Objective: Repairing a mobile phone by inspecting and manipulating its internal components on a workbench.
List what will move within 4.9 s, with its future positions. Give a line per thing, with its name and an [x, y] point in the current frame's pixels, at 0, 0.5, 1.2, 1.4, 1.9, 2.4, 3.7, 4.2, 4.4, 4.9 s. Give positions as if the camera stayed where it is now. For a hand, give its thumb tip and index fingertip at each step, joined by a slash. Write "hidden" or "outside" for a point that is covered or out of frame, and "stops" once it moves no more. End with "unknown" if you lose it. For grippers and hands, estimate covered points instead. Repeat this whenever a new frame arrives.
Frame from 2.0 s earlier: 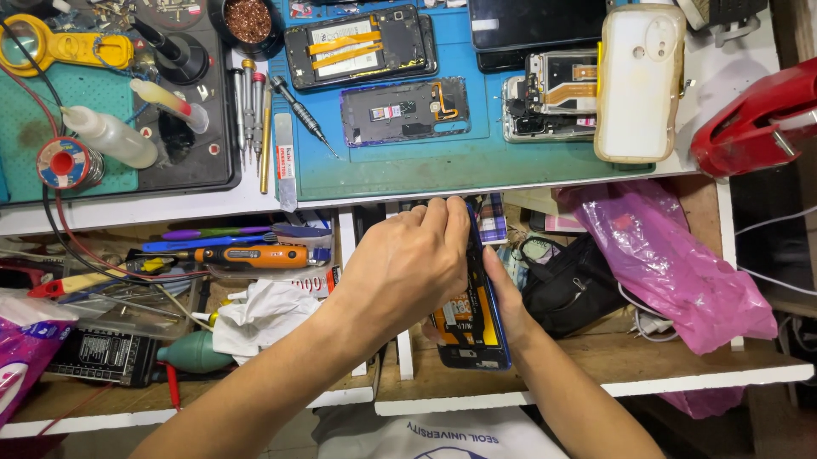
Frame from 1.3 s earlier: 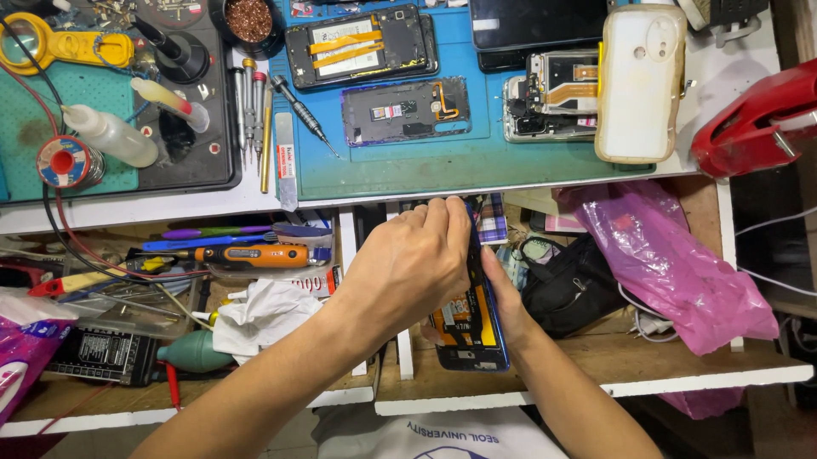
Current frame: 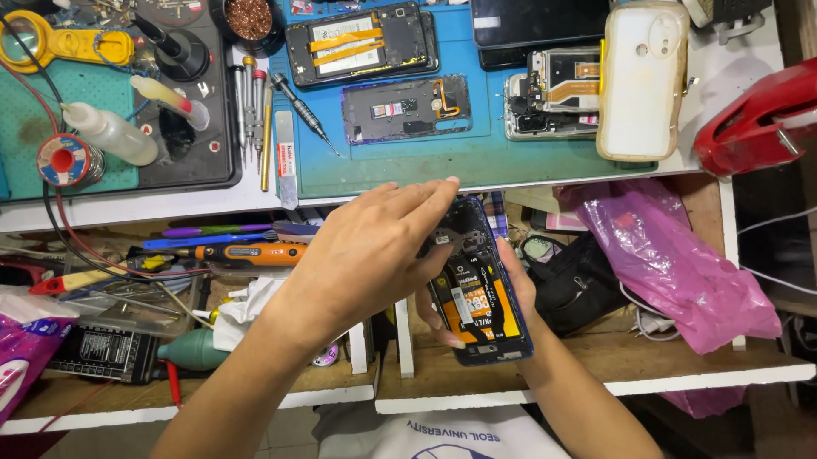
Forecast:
opened blue phone with orange battery: [476, 283] [477, 286] [484, 277] [480, 277] [462, 266] [469, 271] [451, 264] [446, 277] [452, 286] [452, 293]
left hand: [449, 245]/[453, 182] [449, 255]/[454, 202] [388, 235]/[383, 193] [394, 238]/[388, 198] [399, 248]/[413, 213] [396, 250]/[409, 219] [378, 236]/[376, 195] [406, 255]/[405, 180] [413, 263]/[433, 182] [403, 265]/[439, 207]
right hand: [503, 241]/[426, 274] [503, 246]/[424, 283] [513, 225]/[417, 245] [506, 223]/[415, 241] [494, 212]/[404, 246] [495, 223]/[422, 237] [480, 222]/[407, 225] [467, 256]/[409, 257] [468, 257]/[408, 259] [473, 269]/[411, 268]

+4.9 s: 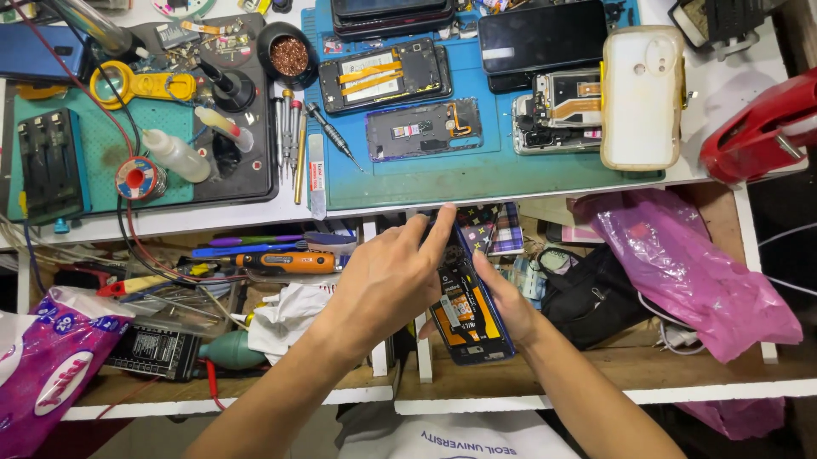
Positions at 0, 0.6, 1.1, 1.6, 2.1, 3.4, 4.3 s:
opened blue phone with orange battery: [463, 291] [466, 295] [472, 296] [474, 292] [477, 296] [422, 269] [254, 364]
left hand: [417, 262]/[448, 207] [426, 271]/[450, 207] [395, 244]/[413, 214] [393, 254]/[415, 226] [397, 260]/[416, 234] [340, 254]/[355, 228] [188, 260]/[176, 244]
right hand: [482, 267]/[425, 269] [480, 267]/[423, 267] [495, 248]/[415, 262] [492, 242]/[419, 258] [497, 243]/[421, 264] [544, 231]/[439, 254] [274, 320]/[249, 349]

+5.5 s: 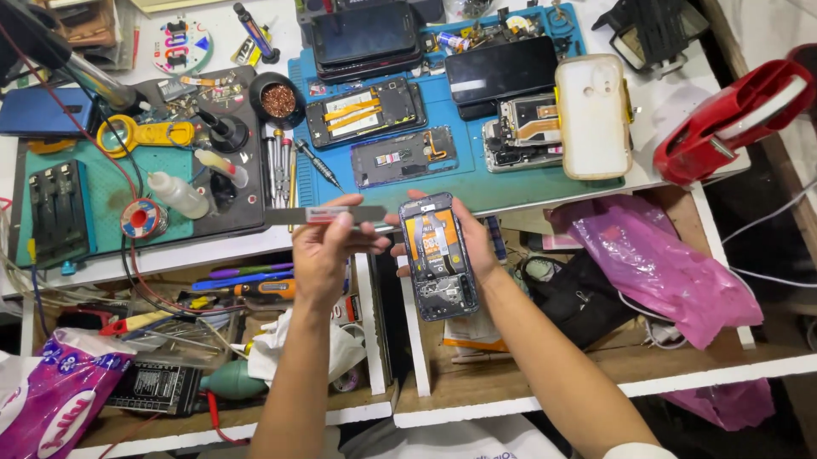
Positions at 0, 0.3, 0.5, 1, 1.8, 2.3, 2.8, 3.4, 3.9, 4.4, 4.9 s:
opened blue phone with orange battery: [438, 256] [437, 251] [438, 245] [445, 250] [447, 259] [447, 273] [445, 277] [442, 277] [441, 278] [453, 278] [445, 278]
flat metal pry tool with red and white label: [325, 215] [351, 231] [360, 223] [380, 238] [289, 200] stops
left hand: [345, 216]/[357, 201] [395, 220]/[393, 206] [394, 207]/[388, 183] [398, 208]/[402, 199] [386, 227]/[384, 202] [400, 239]/[396, 228] [398, 246]/[398, 230] [396, 247]/[399, 233] [393, 246]/[400, 224] [402, 247]/[403, 198] [397, 251]/[384, 200]
right hand: [451, 200]/[408, 193] [449, 195]/[404, 191] [447, 190]/[402, 187] [451, 193]/[404, 194] [455, 200]/[403, 197] [448, 216]/[400, 210] [446, 217]/[400, 211] [444, 216]/[401, 213] [439, 217]/[398, 215] [459, 215]/[404, 207] [453, 218]/[393, 212]

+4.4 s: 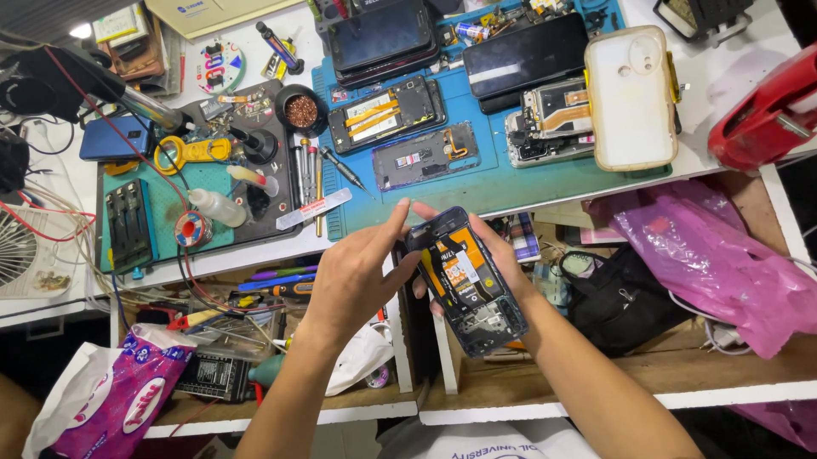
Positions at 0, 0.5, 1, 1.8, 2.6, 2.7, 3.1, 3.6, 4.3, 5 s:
opened blue phone with orange battery: [466, 282] [457, 282] [454, 278] [452, 279] [435, 284] stops
left hand: [411, 252]/[407, 204] [405, 257]/[386, 208] [404, 249]/[400, 242] [402, 245]/[401, 231] [387, 261]/[388, 243] [392, 256]/[392, 245] [397, 246]/[395, 238] [397, 245]/[397, 226] [382, 253]/[375, 227] [387, 252]/[386, 233]
right hand: [470, 217]/[414, 211] [463, 220]/[405, 216] [449, 229]/[406, 218] [443, 225]/[404, 216] [424, 228]/[391, 224] [427, 230]/[395, 224] [432, 228]/[399, 221] [428, 226]/[395, 220] [444, 222]/[400, 208] [431, 234]/[394, 222]

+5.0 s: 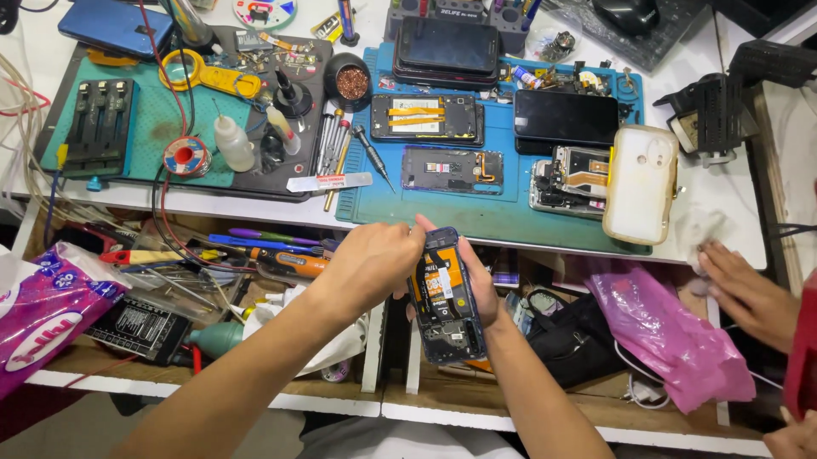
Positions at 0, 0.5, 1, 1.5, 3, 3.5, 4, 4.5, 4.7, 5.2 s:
opened blue phone with orange battery: [446, 296] [444, 293] [446, 291] [452, 293] [449, 303] [463, 302] [473, 297] [477, 299] [473, 302] [441, 294]
left hand: [408, 252]/[415, 234] [419, 245]/[420, 229] [428, 248]/[418, 232] [416, 251]/[423, 227] [402, 261]/[404, 252] [399, 251]/[402, 253] [410, 238]/[396, 249] [413, 235]/[397, 247] [410, 238]/[395, 248] [402, 249]/[392, 239]

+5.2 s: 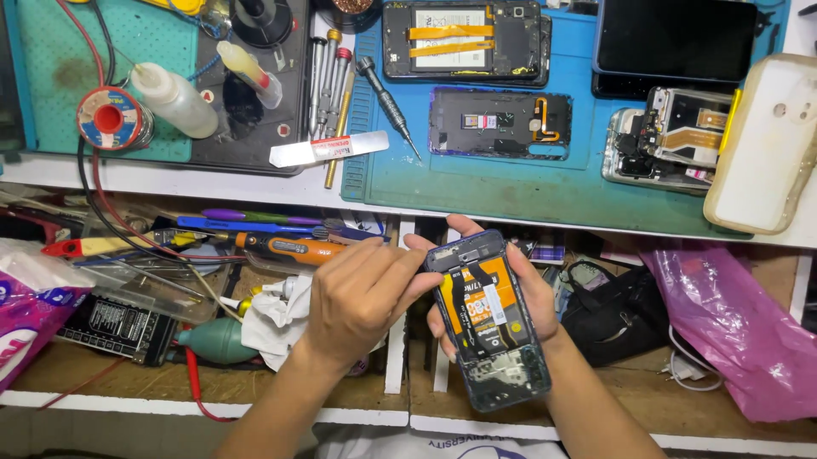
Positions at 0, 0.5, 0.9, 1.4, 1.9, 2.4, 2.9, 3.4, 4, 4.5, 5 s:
opened blue phone with orange battery: [488, 320] [476, 327] [480, 343] [473, 334] [472, 345] [466, 340] [473, 348] [471, 342] [474, 347] [480, 344] [494, 338]
left hand: [440, 273]/[424, 254] [442, 267]/[434, 248] [458, 278]/[442, 252] [452, 266]/[437, 251] [453, 260]/[443, 262] [450, 274]/[428, 282] [447, 278]/[429, 292] [452, 283]/[430, 292] [439, 273]/[425, 293] [447, 283]/[431, 276] [452, 284]/[462, 260]
right hand: [510, 249]/[447, 218] [519, 284]/[473, 217] [518, 320]/[484, 235] [513, 305]/[482, 226] [521, 302]/[470, 232] [506, 297]/[459, 238] [511, 296]/[452, 244] [504, 287]/[450, 249] [502, 298]/[447, 270] [507, 279]/[453, 257] [503, 258]/[440, 250]

